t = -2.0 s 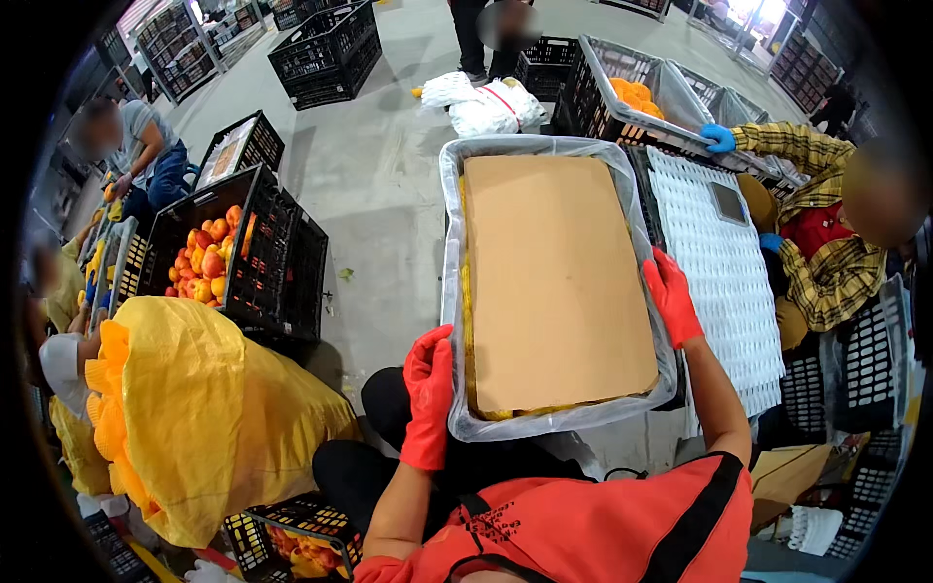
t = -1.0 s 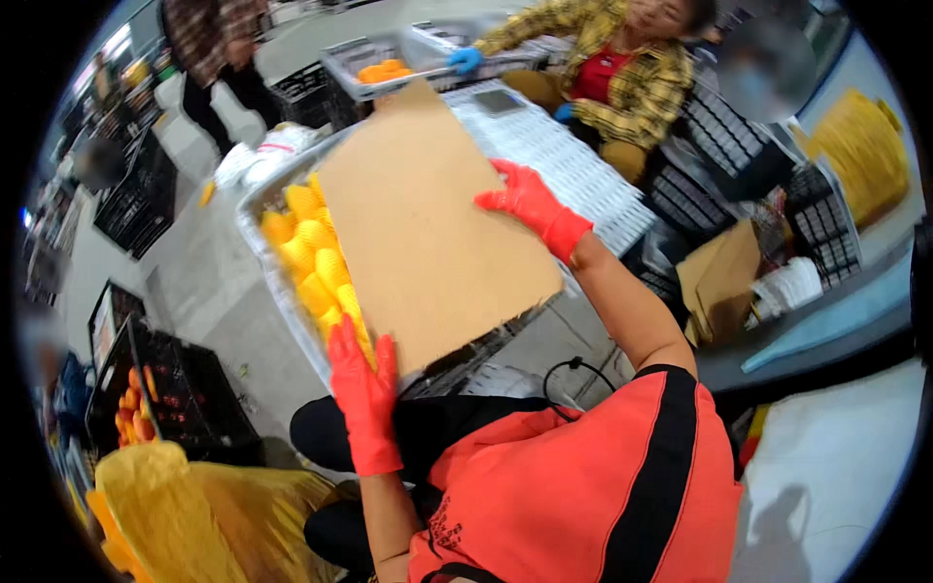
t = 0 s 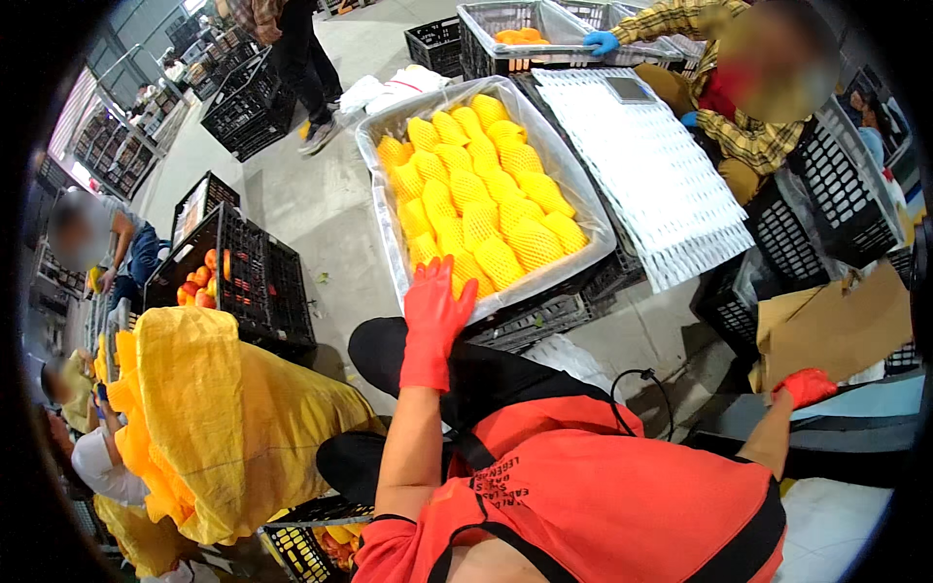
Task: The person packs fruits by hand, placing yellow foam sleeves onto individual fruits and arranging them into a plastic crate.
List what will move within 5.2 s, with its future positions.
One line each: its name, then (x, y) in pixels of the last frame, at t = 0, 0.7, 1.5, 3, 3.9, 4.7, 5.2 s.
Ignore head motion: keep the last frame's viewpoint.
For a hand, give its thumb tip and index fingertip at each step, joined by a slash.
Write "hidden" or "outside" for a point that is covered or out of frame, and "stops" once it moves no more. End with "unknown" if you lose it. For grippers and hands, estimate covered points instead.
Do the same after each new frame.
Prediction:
brown cardboard sheet: (838, 328) (804, 303) stops
fruit in yellow foam sleeve: (535, 245) (535, 245) (527, 220) (527, 210) (442, 186) (421, 206) (420, 208)
left hand: (473, 282)/(447, 258) (471, 288)/(450, 263) (472, 286)/(453, 263) (476, 285)/(460, 256) (471, 221)/(442, 178) (433, 219)/(402, 202) (439, 235)/(413, 210)
right hand: (824, 372)/(827, 373) (702, 211)/(703, 189) (531, 221)/(543, 181) (534, 226)/(540, 194) (459, 176)/(450, 159) (451, 204)/(440, 192) (449, 217)/(439, 187)

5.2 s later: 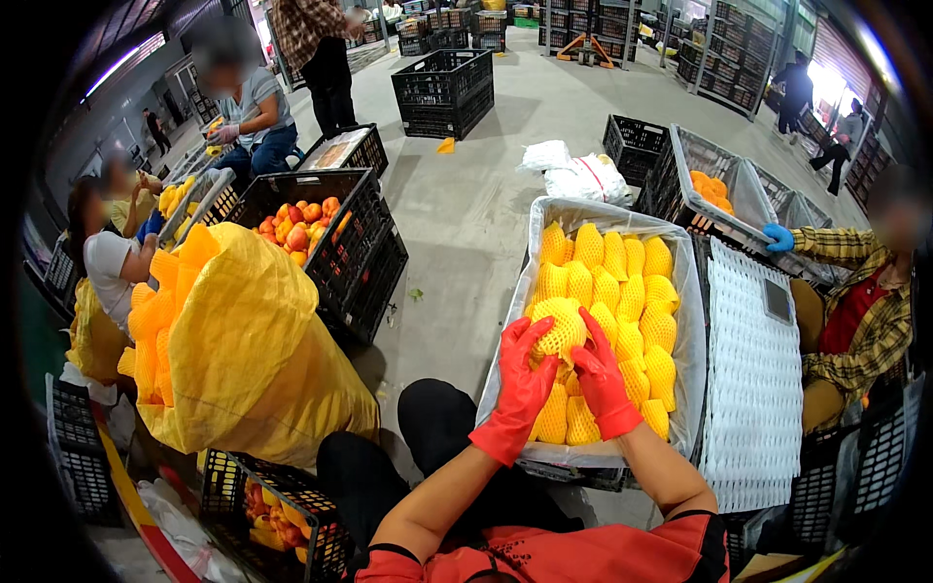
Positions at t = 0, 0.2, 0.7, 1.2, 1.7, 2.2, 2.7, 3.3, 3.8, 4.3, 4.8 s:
fruit in yellow foam sleeve: (557, 329) (556, 330) (571, 326) (589, 327) (564, 342) (593, 352) (567, 356) (753, 340) (761, 374) stops
fruit in yellow foam sleeve: (580, 420) (580, 420) (580, 420) (580, 420) (580, 420) (580, 420) (580, 420) (580, 420) (580, 420) (609, 393) (574, 372)
left hand: (555, 358)/(548, 323) (555, 360)/(550, 326) (559, 360)/(562, 332) (580, 366)/(578, 347) (530, 318)/(533, 314) (575, 347)/(565, 328) (533, 327)/(535, 322) (571, 415)/(577, 398) (534, 375)/(539, 360) (582, 407)/(581, 366) (569, 403)/(570, 363)
right hand: (576, 351)/(583, 312) (560, 367)/(582, 308) (579, 351)/(604, 306) (596, 350)/(609, 315) (588, 347)/(590, 319) (578, 358)/(589, 346) (594, 350)/(592, 315) (769, 351)/(770, 338) (624, 384)/(629, 367) (628, 377)/(633, 358) (568, 397)/(612, 349)

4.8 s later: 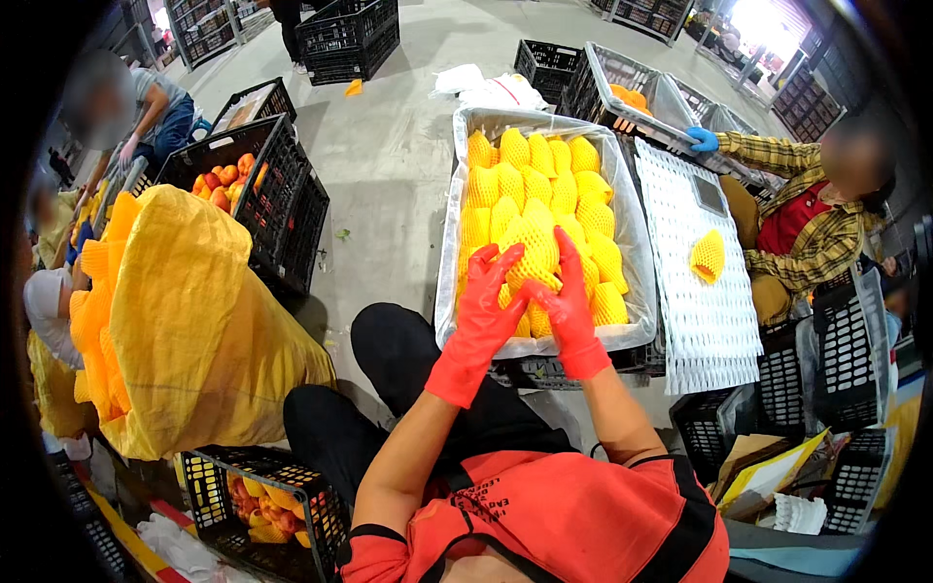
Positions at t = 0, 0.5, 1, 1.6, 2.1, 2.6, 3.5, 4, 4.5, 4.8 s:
fruit in yellow foam sleeve: (529, 255) (550, 252) (546, 255) (539, 270) (646, 228) (684, 239) stops
fruit in yellow foam sleeve: (608, 305) (608, 305) (608, 305) (608, 305) (608, 305) (608, 305) (542, 260) (553, 239) (545, 252) (538, 268)
left hand: (528, 294)/(522, 249) (519, 268)/(523, 255) (510, 254)/(514, 247) (494, 248)/(496, 239) (548, 332)/(557, 309) (520, 318)/(527, 302) (534, 296)/(538, 250) (528, 282)/(528, 269) (536, 277)/(531, 263) (481, 250)/(484, 244)
right hand: (527, 285)/(560, 233) (526, 277)/(571, 234) (557, 266)/(580, 233) (568, 267)/(549, 249) (679, 225)/(669, 211) (606, 283)/(625, 276) (548, 279)/(570, 237) (542, 266)/(579, 225) (545, 261)/(565, 232) (573, 266)/(551, 245)

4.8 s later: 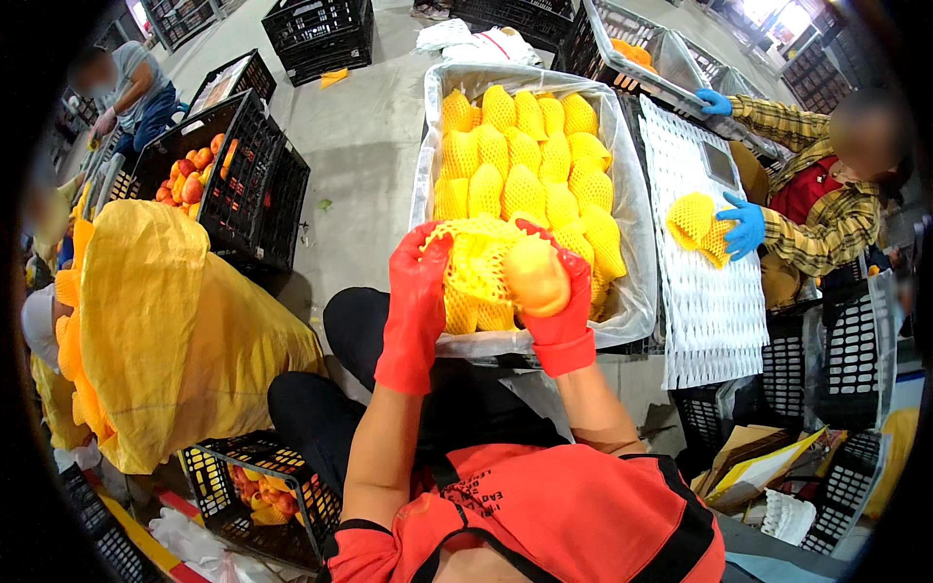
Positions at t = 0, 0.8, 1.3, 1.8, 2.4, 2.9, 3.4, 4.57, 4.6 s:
fruit in yellow foam sleeve: (506, 268) (509, 268) (503, 266) (550, 254) (723, 263) stops
fruit in yellow foam sleeve: (602, 239) (602, 239) (602, 239) (602, 239) (602, 239) (594, 204) (526, 236) (498, 290) (500, 291)
left hand: (448, 235)/(453, 225) (452, 246)/(456, 238) (507, 294)/(501, 264) (518, 310)/(548, 275) (497, 291)/(502, 267) (510, 298)/(518, 279) (494, 275)/(482, 247) (452, 256)/(460, 244) (454, 257)/(460, 245)
right hand: (557, 252)/(532, 226) (497, 285)/(525, 235) (521, 257)/(534, 221) (579, 248)/(559, 229) (707, 247)/(719, 223) (591, 233)/(592, 191) (531, 257)/(577, 199) (547, 282)/(520, 243) (545, 284)/(520, 243)

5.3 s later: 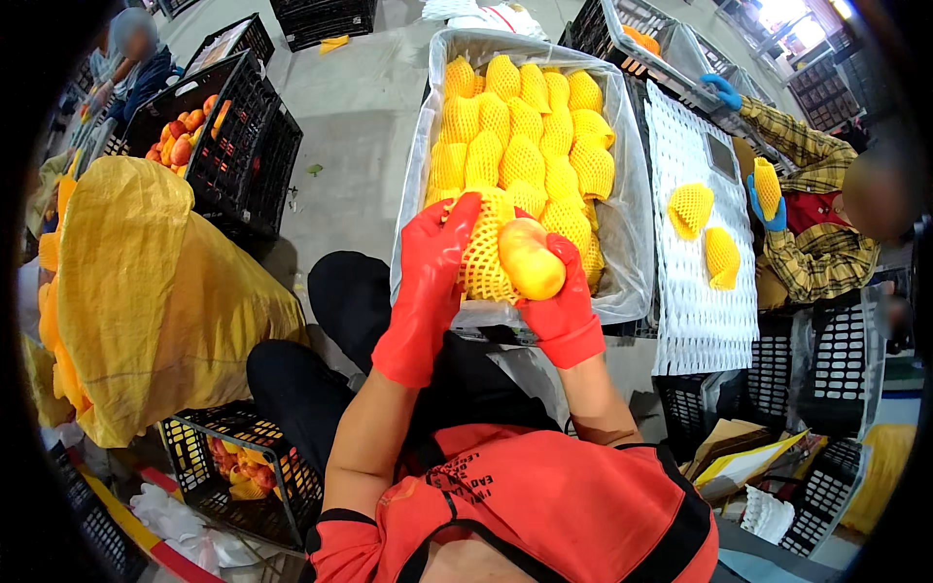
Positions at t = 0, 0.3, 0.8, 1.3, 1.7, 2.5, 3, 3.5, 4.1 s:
fruit in yellow foam sleeve: (510, 252) (515, 252) (509, 261) (643, 216) (701, 257) stops
fruit in yellow foam sleeve: (567, 226) (567, 226) (567, 226) (567, 226) (567, 226) (566, 236) (512, 220) (519, 223) (514, 217)
left hand: (477, 197)/(489, 204) (489, 201)/(494, 211) (487, 204)/(487, 203) (534, 289)/(537, 235) (515, 289)/(525, 257) (510, 285)/(517, 247) (509, 258)/(492, 201) (489, 259)/(494, 203) (472, 248)/(473, 207)
right hand: (559, 240)/(523, 216) (491, 294)/(507, 245) (531, 274)/(531, 235) (664, 236)/(663, 219) (710, 284)/(726, 272) (557, 225)/(583, 208) (514, 244)/(547, 184) (508, 243)/(544, 183) (525, 219)/(554, 183)

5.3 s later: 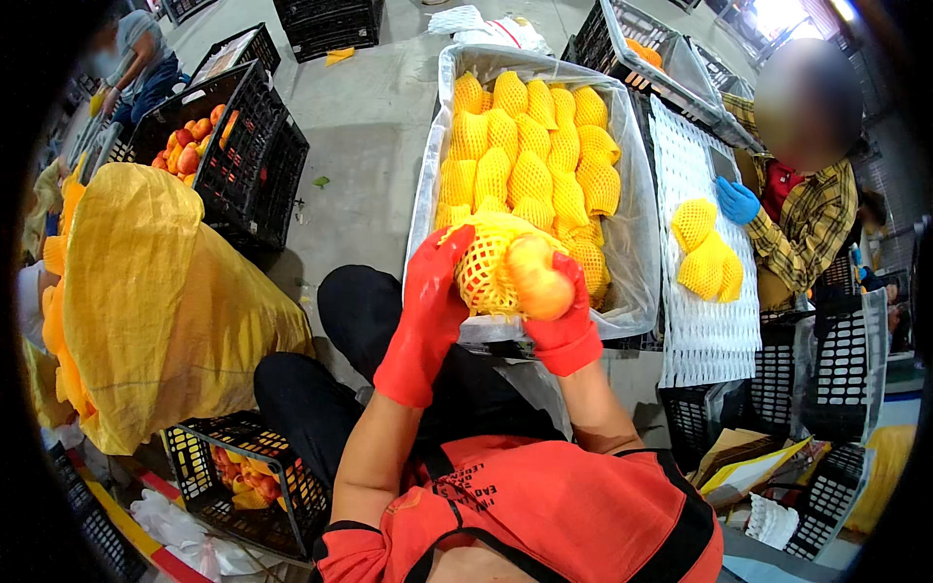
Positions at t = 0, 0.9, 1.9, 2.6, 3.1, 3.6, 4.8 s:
fruit in yellow foam sleeve: (513, 270) (715, 175) (698, 183) stops
fruit in yellow foam sleeve: (548, 231) (548, 231) (519, 220) (504, 247) (519, 256) (527, 266) (585, 244)
left hand: (487, 252)/(482, 224) (529, 306)/(540, 282) (538, 277)/(540, 231) (463, 226)/(470, 216) (456, 219)/(469, 214) (475, 230)/(477, 212) (568, 297)/(588, 254)
right hand: (536, 265)/(523, 221) (719, 180)/(730, 165) (536, 250)/(538, 208) (543, 235)/(532, 211) (496, 267)/(515, 232) (486, 289)/(503, 242) (604, 238)/(610, 213)

